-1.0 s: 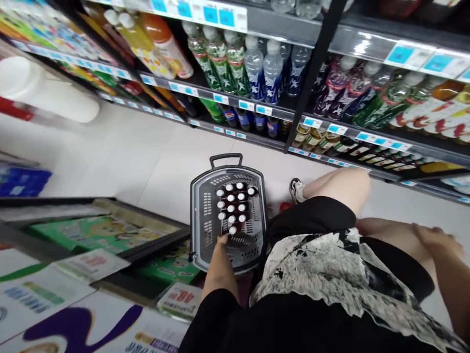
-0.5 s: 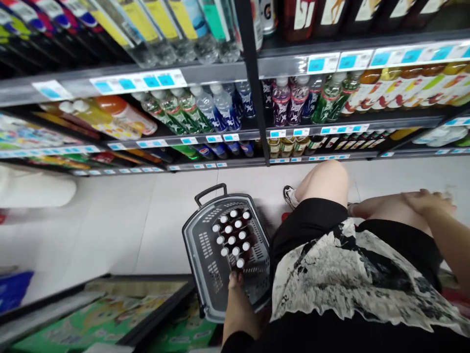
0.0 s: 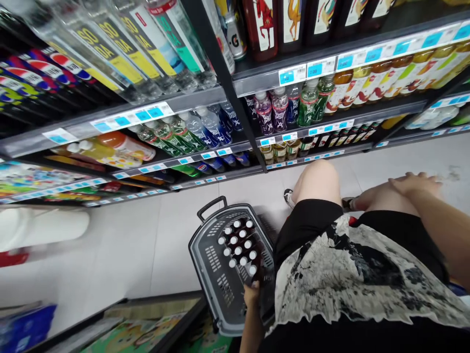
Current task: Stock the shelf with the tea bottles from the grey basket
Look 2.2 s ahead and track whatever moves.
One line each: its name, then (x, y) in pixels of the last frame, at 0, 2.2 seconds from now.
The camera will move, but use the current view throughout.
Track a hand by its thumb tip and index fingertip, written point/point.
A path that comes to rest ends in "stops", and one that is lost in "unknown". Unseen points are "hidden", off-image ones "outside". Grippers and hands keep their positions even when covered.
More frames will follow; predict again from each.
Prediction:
red tea bottle with white cap: (254, 274) (321, 175)
left hand: (258, 282)/(255, 282) (348, 146)/(333, 148)
right hand: (389, 176)/(407, 177) (423, 180)/(425, 183)

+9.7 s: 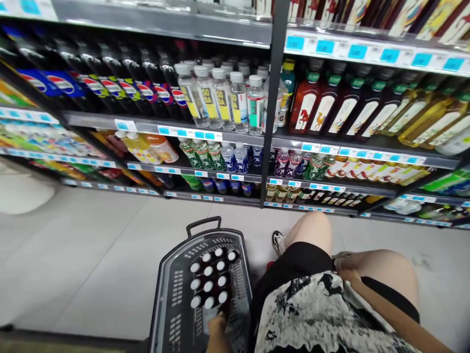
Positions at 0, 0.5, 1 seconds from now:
red tea bottle with white cap: (223, 300) (239, 296) (321, 249)

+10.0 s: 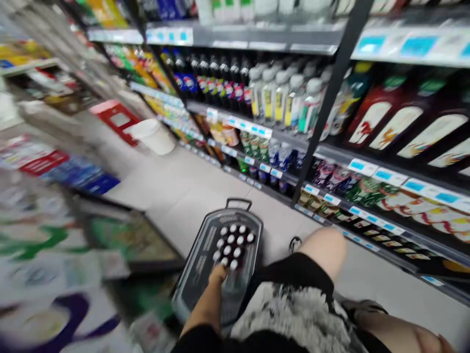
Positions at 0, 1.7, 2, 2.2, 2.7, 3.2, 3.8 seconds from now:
red tea bottle with white cap: (224, 265) hidden (254, 210) (286, 202) (326, 223) (328, 224) (332, 224)

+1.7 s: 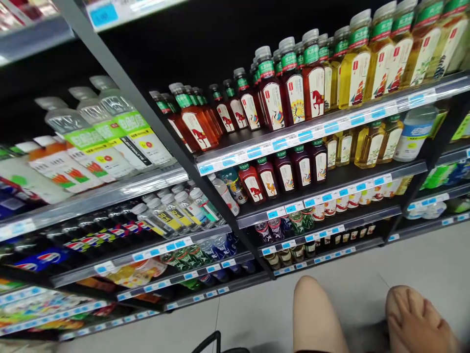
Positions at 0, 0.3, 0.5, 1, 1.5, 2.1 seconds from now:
red tea bottle with white cap: hidden (223, 347) (250, 296) (298, 279) (299, 278) (301, 275)
right hand: (388, 313)/(388, 291) (408, 309)/(410, 293) (428, 319)/(430, 299) (466, 339)/outside (463, 339)/outside (451, 325)/(459, 309)

